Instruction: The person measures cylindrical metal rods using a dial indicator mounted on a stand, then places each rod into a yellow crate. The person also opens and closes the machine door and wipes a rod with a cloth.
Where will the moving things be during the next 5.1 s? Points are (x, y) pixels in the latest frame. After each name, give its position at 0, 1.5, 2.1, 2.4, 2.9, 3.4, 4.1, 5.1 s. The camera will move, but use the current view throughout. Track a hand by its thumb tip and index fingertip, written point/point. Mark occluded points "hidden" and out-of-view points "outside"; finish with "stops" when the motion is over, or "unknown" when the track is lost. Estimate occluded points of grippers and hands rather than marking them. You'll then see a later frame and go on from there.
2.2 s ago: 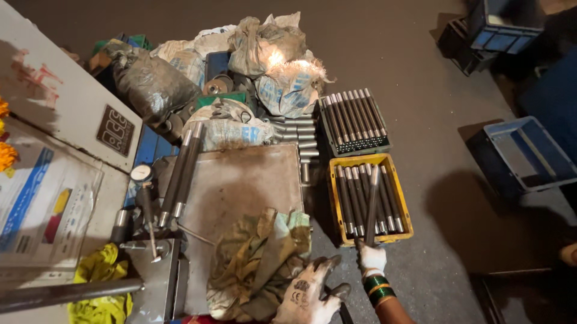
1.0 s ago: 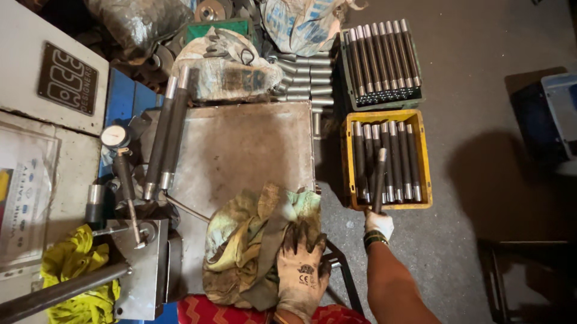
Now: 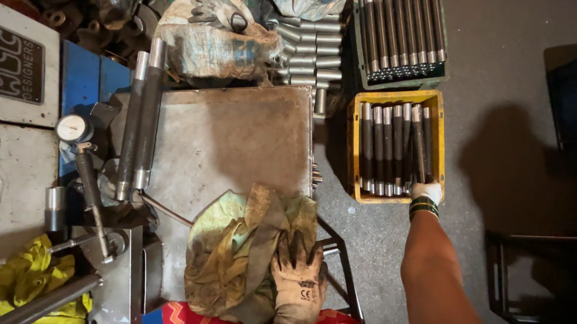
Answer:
dark metal rod with shiny ends: (418, 149) (406, 183) stops
large stained green cloth: (251, 252) (251, 252) (251, 252) (251, 252) (252, 267) (356, 266) (341, 241) outside
left hand: (325, 280)/(318, 244) outside outside outside outside outside outside outside
right hand: (419, 174)/(426, 168) (384, 232)/(395, 216) outside outside outside outside outside outside

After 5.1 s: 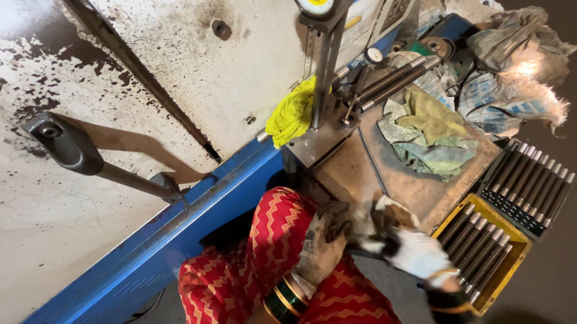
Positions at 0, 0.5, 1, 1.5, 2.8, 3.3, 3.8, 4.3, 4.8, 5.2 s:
large stained green cloth: (426, 135) (426, 135) (426, 135) (426, 135) (426, 135) (426, 135) (435, 135) (465, 231) (400, 222) (410, 233)
dirty white and brown rag: (370, 225) (404, 188) (377, 156) (423, 269) (359, 184) (350, 181) stops
left hand: (340, 226)/(344, 209) (342, 228)/(344, 214) (338, 236)/(343, 220) (325, 215)/(338, 204) (344, 235)/(351, 224) (341, 234)/(343, 216) (342, 231)/(337, 206) (342, 237)/(351, 222) (343, 235)/(346, 220) (338, 238)/(347, 219)
right hand: (384, 248)/(389, 234) (416, 180)/(417, 163) (350, 170)/(342, 145) (432, 281)/(422, 276) (377, 183)/(368, 161) (398, 161)/(403, 144) (421, 130)/(446, 123) (503, 215)/(503, 199) (396, 232)/(422, 197) (449, 226)/(454, 189)

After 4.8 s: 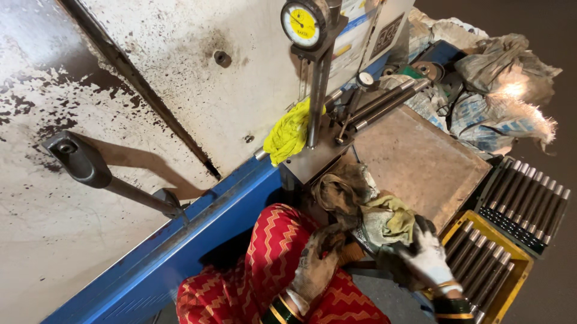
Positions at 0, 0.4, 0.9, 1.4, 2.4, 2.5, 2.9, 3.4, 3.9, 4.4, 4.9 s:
large stained green cloth: (392, 234) (401, 243) (401, 243) hidden hidden hidden hidden hidden hidden hidden hidden
left hand: (338, 249)/(342, 233) (333, 251)/(342, 232) (280, 238)/(267, 215) (157, 224)/(107, 208) (148, 170)/(158, 177) (148, 170)/(159, 177) (146, 173)/(155, 178) (153, 173)/(162, 177) stops
right hand: (390, 245)/(414, 210) (439, 237)/(442, 201) (322, 239)/(314, 210) (156, 259)/(128, 217) (177, 59)/(172, 49) (184, 58)/(178, 49) (201, 62)/(196, 38) (211, 38)/(204, 36) (215, 43)/(207, 42) (198, 48)/(190, 45) (199, 48)/(194, 45)

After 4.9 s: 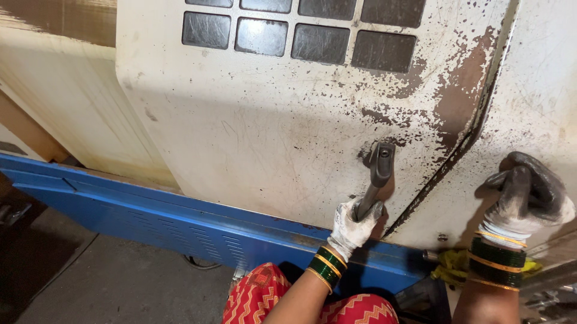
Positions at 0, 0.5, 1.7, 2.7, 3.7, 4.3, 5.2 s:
right hand: (522, 169)/(513, 162) (524, 163)/(510, 159) (520, 162)/(510, 157) (518, 162)/(508, 161) (518, 167)/(506, 161) (513, 169)/(501, 162) (511, 169)/(499, 163)

